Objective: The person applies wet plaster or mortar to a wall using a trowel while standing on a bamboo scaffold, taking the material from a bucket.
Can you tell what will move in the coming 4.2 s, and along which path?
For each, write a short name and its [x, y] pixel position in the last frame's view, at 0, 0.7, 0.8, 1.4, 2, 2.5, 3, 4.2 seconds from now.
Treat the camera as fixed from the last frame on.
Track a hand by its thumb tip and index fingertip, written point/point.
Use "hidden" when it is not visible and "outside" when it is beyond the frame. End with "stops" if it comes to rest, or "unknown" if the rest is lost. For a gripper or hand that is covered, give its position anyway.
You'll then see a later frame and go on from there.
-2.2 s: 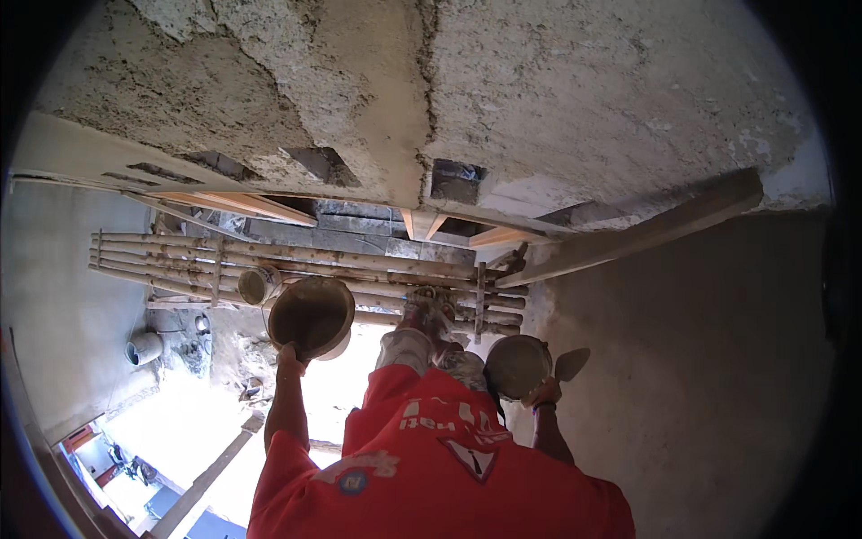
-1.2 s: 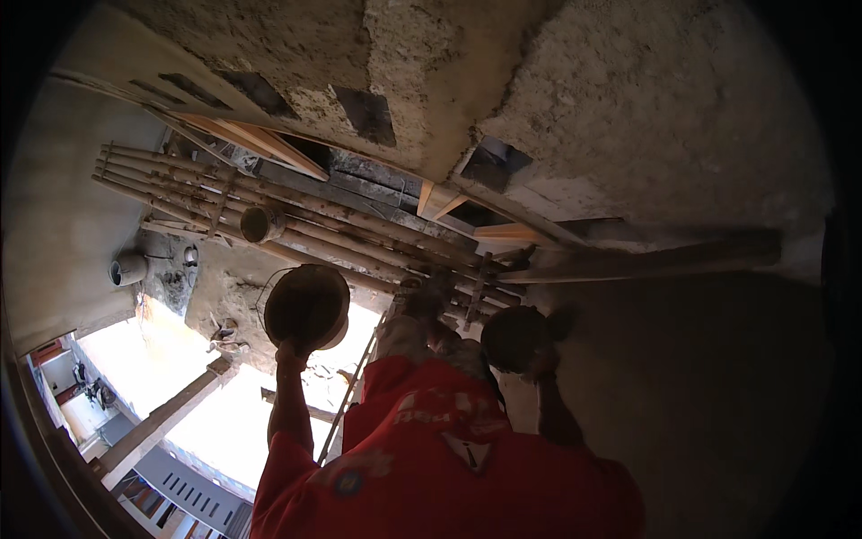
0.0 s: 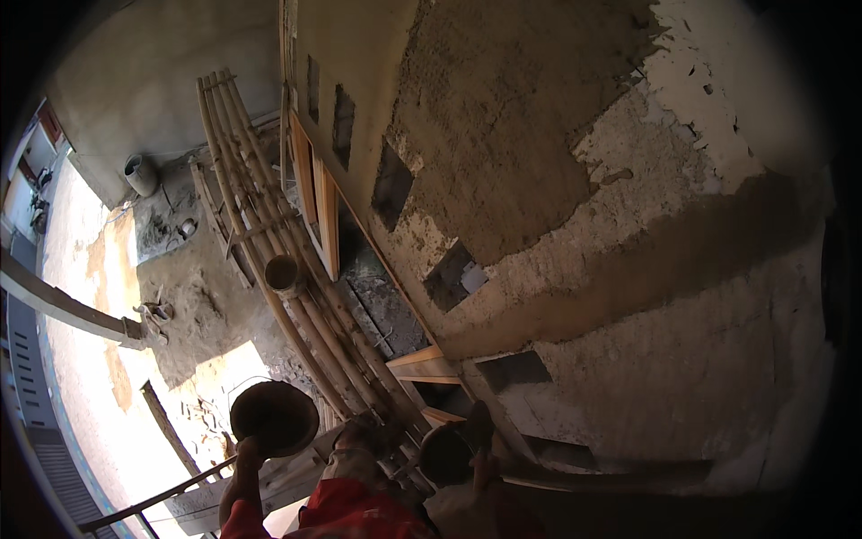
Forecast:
dark mortar bucket: [275, 419] [260, 422] [257, 423] [258, 441] [270, 458] [272, 458] [267, 484] [275, 438]
dark mortar bucket: [448, 455] [460, 434] [455, 435] [445, 448] [458, 446] [447, 441] [408, 425] [323, 343]
wooden-handled trowel: [480, 431] [461, 418] [457, 420] [456, 429] [470, 427] [452, 420] [402, 406] [325, 342]
left hand: [272, 448]/[262, 439] [253, 457]/[243, 444] [252, 460]/[241, 445] [259, 480]/[245, 464] [281, 492]/[269, 483] [284, 494]/[274, 491] [284, 518]/[273, 514] [279, 466]/[272, 461]
right hand: [474, 455]/[479, 451] [465, 448]/[473, 435] [463, 448]/[471, 436] [460, 451]/[464, 444] [473, 448]/[476, 447] [457, 443]/[462, 442] [416, 429]/[420, 426] [313, 332]/[317, 331]

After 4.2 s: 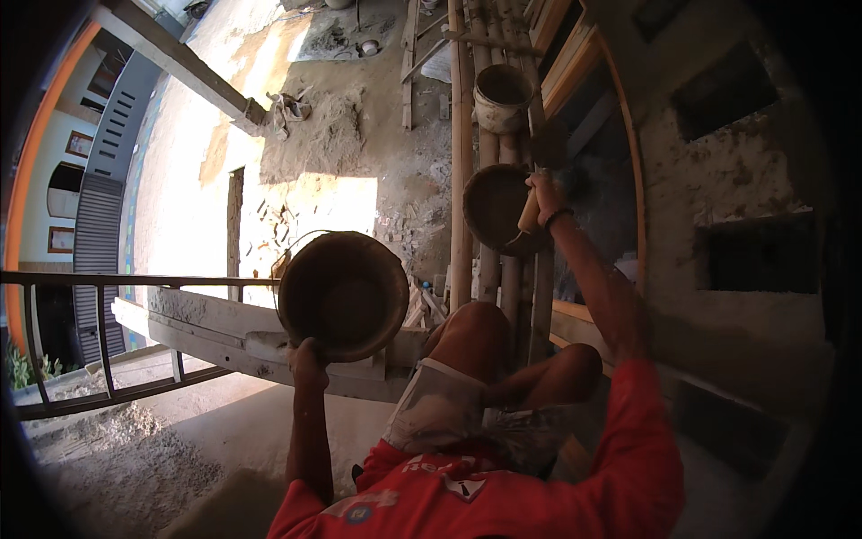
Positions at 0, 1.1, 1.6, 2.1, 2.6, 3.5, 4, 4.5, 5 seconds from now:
dark mortar bucket: [342, 296] [422, 267] [448, 265] [453, 266] [452, 265] [453, 266] [451, 265] [461, 275] [466, 276]
wooden-handled trowel: [535, 205] [546, 208] [524, 212] [512, 209] [511, 212] [504, 208] [502, 209] [515, 213] [501, 266]
left hand: [316, 343]/[309, 327] [391, 283]/[385, 272] [422, 278]/[413, 265] [428, 276]/[419, 259] [426, 278]/[418, 259] [429, 277]/[421, 258] [429, 277]/[420, 260] [433, 288]/[425, 270] [440, 290]/[430, 274]
right hand: [529, 175]/[531, 180] [566, 226]/[571, 220] [541, 232]/[545, 227] [521, 217]/[529, 215] [522, 218]/[524, 217] [516, 221]/[518, 216] [515, 224]/[517, 215] [536, 237]/[539, 229] [531, 284]/[528, 275]

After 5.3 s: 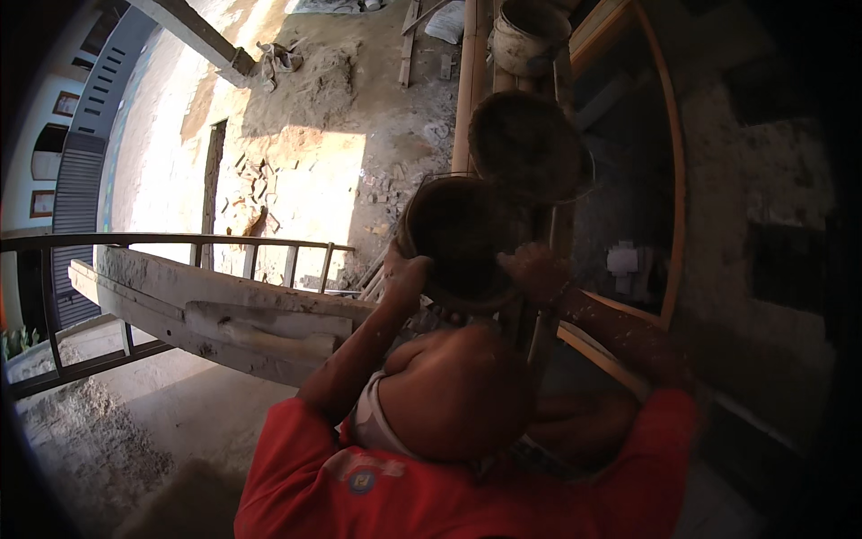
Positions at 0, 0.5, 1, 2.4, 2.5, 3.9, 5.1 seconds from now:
dark mortar bucket: [465, 244] [462, 245] [465, 244] [464, 244] [461, 244] [473, 250] [546, 271]
wooden-handled trowel: [488, 249] [562, 159] [536, 145] [523, 144] [523, 143] [519, 232] [561, 285]
left hand: [429, 262]/[414, 236] [427, 265]/[412, 238] [425, 266]/[408, 242] [427, 263]/[412, 236] [424, 263]/[409, 235] [429, 269]/[422, 240] [513, 277]/[509, 243]
right hand: [512, 267]/[505, 257] [602, 154]/[595, 140] [555, 150]/[554, 144] [555, 172]/[551, 161] [556, 171]/[552, 161] [569, 262]/[557, 237] [579, 299]/[583, 300]

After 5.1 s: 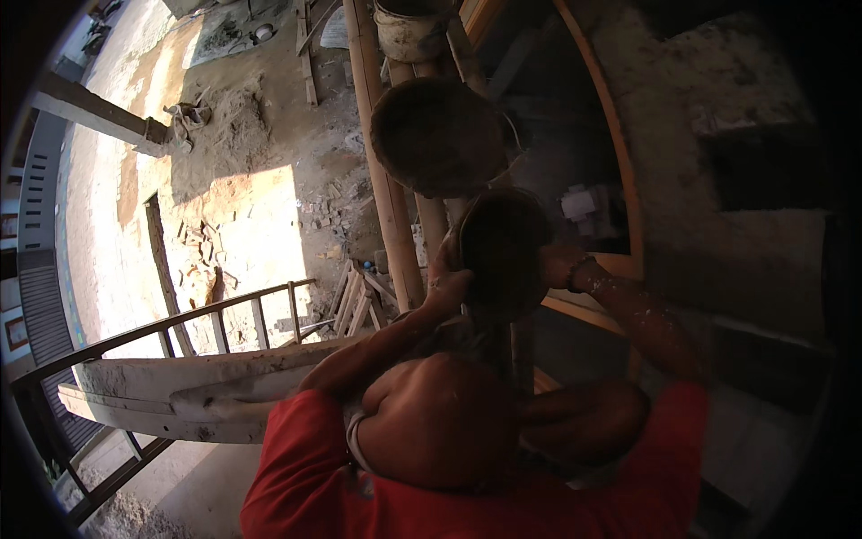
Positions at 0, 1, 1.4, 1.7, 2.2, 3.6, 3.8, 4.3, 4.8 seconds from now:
wooden-handled trowel: [523, 260] [547, 188] [471, 141] [458, 150] [447, 157] [452, 133] [478, 141] [526, 248] [518, 259]
left hand: [468, 270]/[454, 235] [470, 260]/[445, 222] [468, 248]/[433, 199] [466, 242]/[427, 191] [470, 241]/[433, 192] [464, 244]/[435, 198] [467, 243]/[448, 210] [469, 239]/[453, 213] [479, 248]/[462, 207]
right hand: [545, 270]/[550, 268] [593, 232]/[589, 207] [496, 141]/[500, 136] [485, 163]/[489, 158] [470, 167]/[470, 165] [498, 161]/[489, 161] [538, 181]/[524, 170] [566, 279]/[557, 264] [539, 282]/[535, 271]

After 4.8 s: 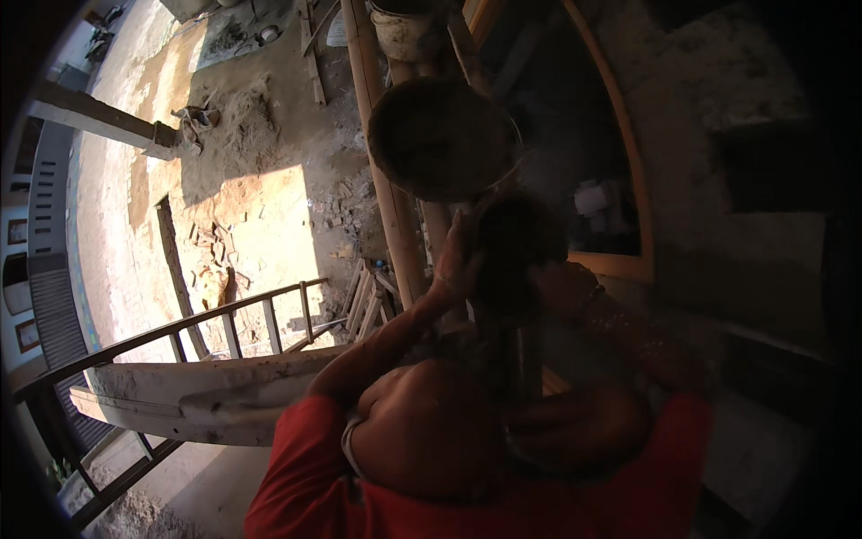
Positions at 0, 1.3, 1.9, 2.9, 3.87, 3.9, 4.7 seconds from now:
wooden-handled trowel: [519, 267] [538, 290] stops
stained white plastic pail: [408, 26] [408, 26] [407, 13] [568, 64] [617, 330] [617, 329] [610, 352]
left hand: [479, 256]/[460, 214] [409, 204]/[379, 191] [408, 200]/[373, 191] [409, 201]/[379, 190] stops
right hand: [543, 289]/[539, 277] [430, 37]/[418, 7] [412, 26]/[422, 20] [646, 79]/[647, 62] [654, 397]/[654, 386] [656, 398]/[655, 387] [646, 414]/[647, 407]

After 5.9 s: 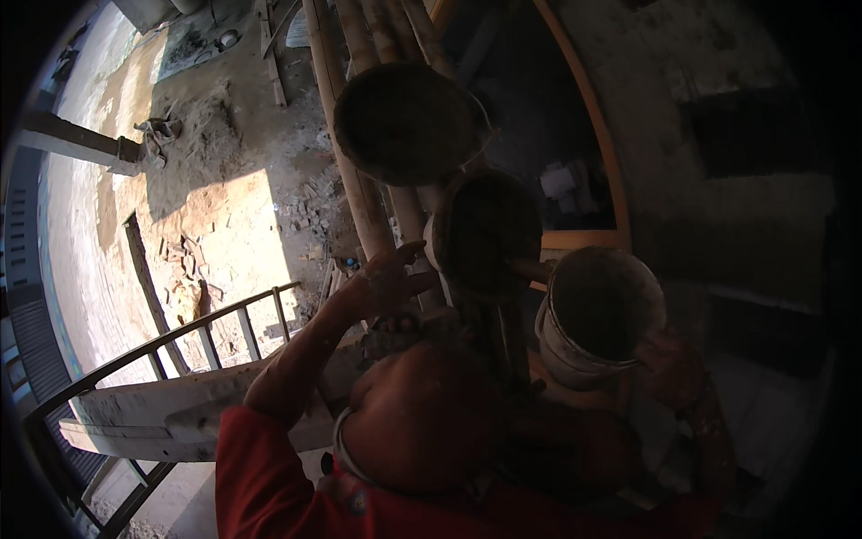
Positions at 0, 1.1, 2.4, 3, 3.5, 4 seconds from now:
wooden-handled trowel: [513, 265] [513, 265] [513, 265] [494, 269] [506, 229] [494, 256]
stained white plastic pail: [598, 317] [139, 472] [125, 438] stops
left hand: [433, 282]/[421, 247] [150, 386]/[140, 346] [130, 452]/[136, 468] [401, 285]/[369, 239] [442, 227]/[433, 203] [440, 232]/[433, 207]
right hand: [644, 373]/[647, 368] [291, 283]/[223, 271] [557, 213]/[542, 183] [515, 289]/[501, 270] [539, 241]/[533, 229] [520, 276]/[522, 270]

